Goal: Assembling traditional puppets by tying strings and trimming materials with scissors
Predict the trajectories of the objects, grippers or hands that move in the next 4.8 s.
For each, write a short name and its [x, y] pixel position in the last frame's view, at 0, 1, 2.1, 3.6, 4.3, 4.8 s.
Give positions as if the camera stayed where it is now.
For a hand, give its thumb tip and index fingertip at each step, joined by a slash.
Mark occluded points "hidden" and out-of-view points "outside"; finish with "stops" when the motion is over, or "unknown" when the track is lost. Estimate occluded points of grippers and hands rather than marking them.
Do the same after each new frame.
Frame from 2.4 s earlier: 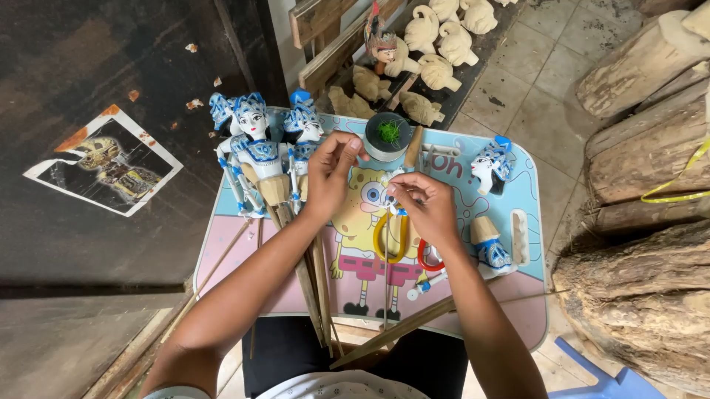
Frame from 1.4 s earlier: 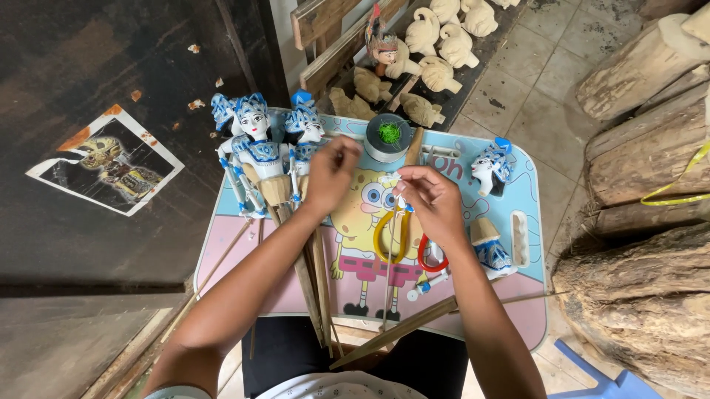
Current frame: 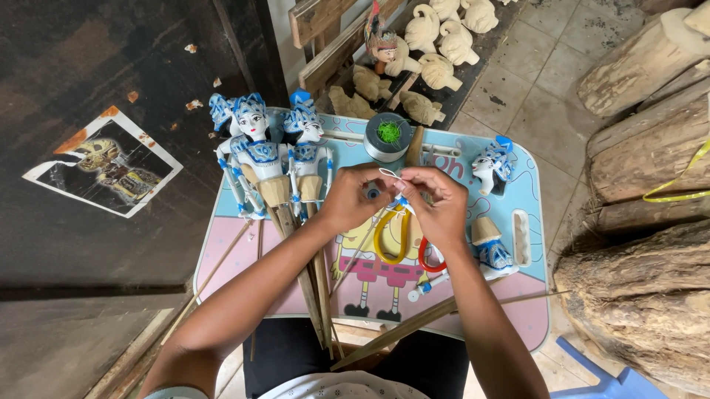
thin wooden control rod: [357, 250] [356, 248] [374, 266] [372, 262] stops
piece of white string: [389, 174] [398, 170] [372, 201] [391, 182] stops
left hand: [394, 196]/[399, 188] [386, 189]/[389, 179] [386, 190]/[382, 199] [388, 198]/[388, 193] stops
right hand: [398, 181]/[401, 173] [406, 177]/[414, 180] [379, 200]/[379, 200] [399, 189]/[392, 184] [397, 189]/[395, 184] [399, 189]/[397, 187]

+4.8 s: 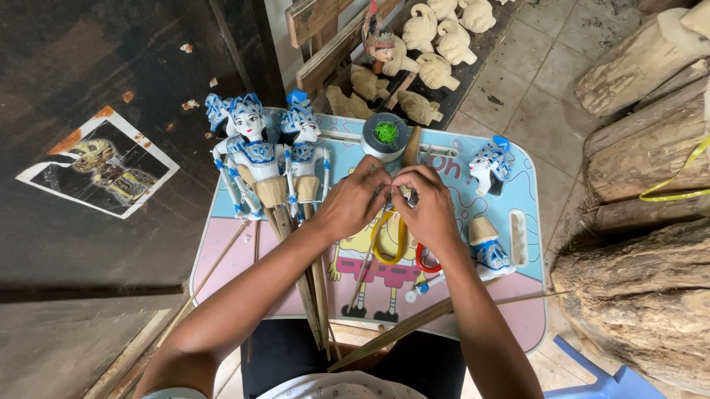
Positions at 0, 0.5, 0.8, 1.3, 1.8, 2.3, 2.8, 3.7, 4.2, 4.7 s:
thin wooden control rod: [367, 259] [365, 257] [365, 257] [366, 255] [368, 258] [368, 260] [368, 258] [354, 249] stops
left hand: [383, 190]/[386, 188] [386, 189]/[386, 184] [384, 188]/[389, 184] [381, 190]/[380, 170] [382, 190]/[378, 175] [380, 191]/[377, 178] [384, 192]/[386, 181] stops

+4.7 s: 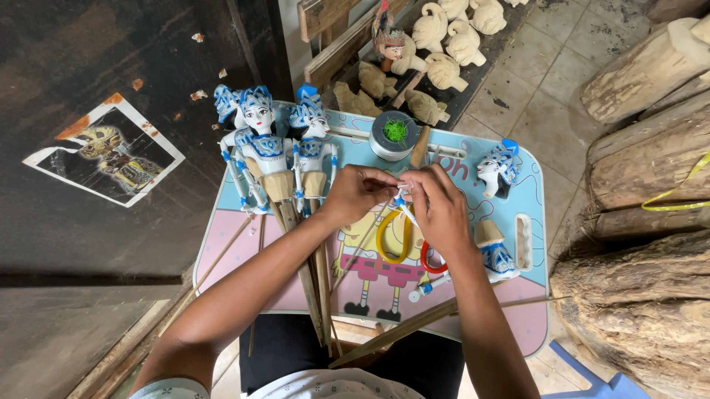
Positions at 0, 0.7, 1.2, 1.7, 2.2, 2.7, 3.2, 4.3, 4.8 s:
scissors with red and yellow handles: [408, 219] [408, 219] [408, 219] [408, 219] [408, 219] [415, 203] [428, 209] [464, 182] [487, 178]
white and blue jointed puppet arm: [409, 214] [413, 216] [414, 218] [420, 222] [425, 226] [421, 224] [421, 224] [404, 198] [397, 190]
thin wooden control rod: [359, 248] [361, 248] [360, 245] [362, 246] [361, 246] [359, 244] [358, 237] [344, 232] [341, 232]
piece of white string: [403, 186] [408, 181] [407, 179] [409, 176] [412, 174] [398, 184] [397, 166] [376, 144] [371, 142]
left hand: [395, 195]/[400, 182] [399, 194]/[403, 186] [395, 192]/[401, 185] [398, 192]/[405, 185] [396, 189]/[399, 181] [390, 183]/[394, 179] [389, 181]/[392, 172] [368, 157]/[372, 155] [364, 155]/[366, 153]
right hand: [411, 182]/[401, 179] [411, 175]/[415, 170] [410, 172]/[422, 179] [412, 171]/[423, 174] [436, 166]/[435, 163] [412, 196]/[437, 191] [413, 195]/[438, 191] [460, 169]/[462, 164] [490, 162]/[493, 159]

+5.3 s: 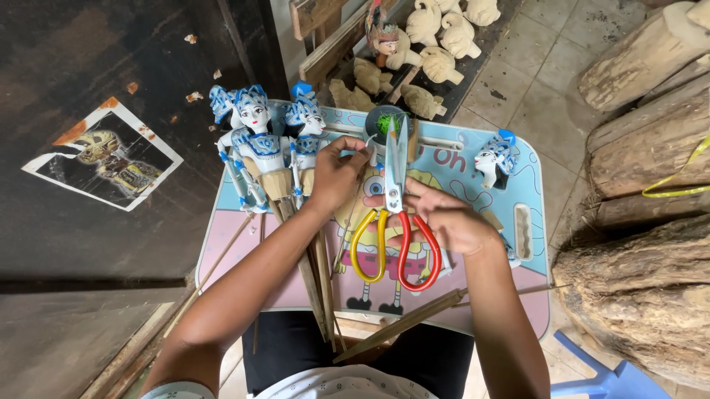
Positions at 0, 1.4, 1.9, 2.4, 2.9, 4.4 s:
white and blue jointed puppet arm: [379, 167] [399, 170] [402, 164] hidden hidden hidden
thin wooden control rod: [346, 227] [367, 229] [369, 231] [367, 228] [358, 227] [348, 225]
right hand: [432, 230]/[389, 183] [402, 193]/[385, 201] [392, 191]/[390, 207] [394, 187]/[389, 206] [399, 175]/[384, 200] [395, 179]/[386, 193]

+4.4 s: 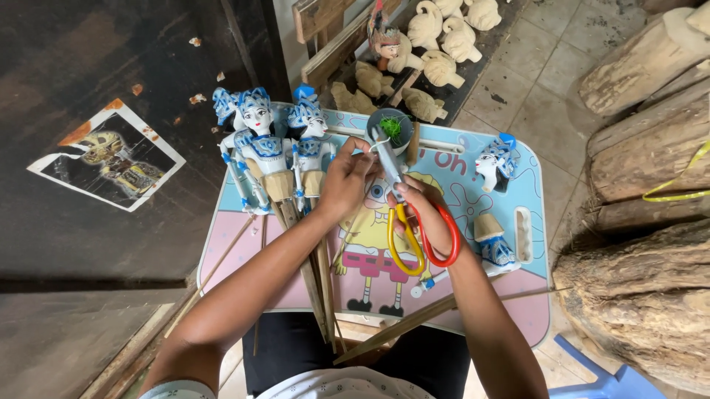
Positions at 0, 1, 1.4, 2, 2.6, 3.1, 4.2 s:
scissors with red and yellow handles: [399, 196] [441, 191] [427, 197] [429, 196] [430, 198] [427, 211] [427, 211]
thin wooden control rod: [349, 226] [347, 244] [347, 245] [349, 253] stops
piece of white string: [379, 143] [387, 164] [386, 163] [392, 161] [398, 158] [405, 169] [428, 186]
left hand: [370, 154]/[377, 154] [378, 174]/[380, 171] [378, 166]/[383, 164] [385, 164]/[389, 159] [388, 169]/[393, 162] [396, 180]/[401, 173] [376, 167]/[383, 168]
right hand: [397, 181]/[388, 195] [430, 196]/[451, 154] [418, 211]/[427, 171] [413, 214]/[427, 185] [414, 217]/[426, 196] [403, 181]/[400, 172] [460, 163]/[461, 167]

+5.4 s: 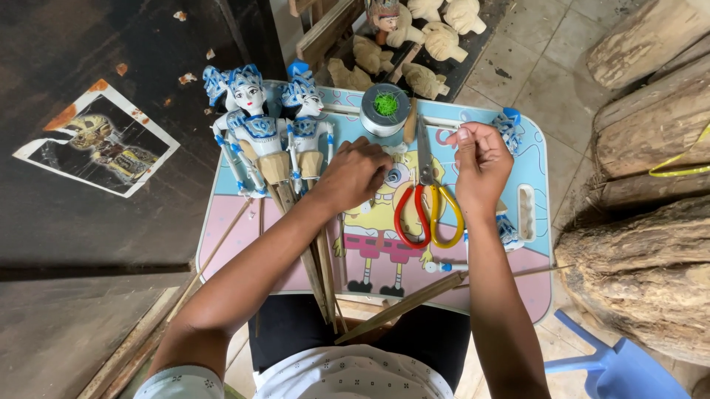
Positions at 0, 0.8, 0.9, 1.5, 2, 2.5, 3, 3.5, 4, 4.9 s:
white and blue jointed puppet arm: [367, 204] [360, 166] stops
piece of white string: [450, 130] [408, 146] [409, 143] [405, 149] [420, 141] [408, 143] [409, 142] [428, 170] [417, 168] [419, 152]
white and blue jointed puppet arm: [458, 267] [458, 267] [458, 267] [458, 267] [458, 267] [458, 267] [458, 267] [458, 267] [457, 266] [430, 204]
left hand: [380, 174]/[385, 174] [405, 195]/[410, 194] [408, 205]/[414, 205] [404, 210]/[406, 200] [416, 229]/[411, 216] [417, 247]/[415, 226] [412, 204]/[412, 202] [420, 264]/[425, 241] [416, 282]/[437, 274] [413, 165]/[419, 162]
right hand: [465, 129]/[458, 131] [416, 149]/[413, 153] [418, 147]/[414, 148] [401, 145]/[399, 144] [427, 145]/[424, 144] [412, 143]/[409, 145] [417, 147]/[411, 144] [420, 179]/[409, 171] [411, 174]/[403, 167] [427, 153]/[427, 140]

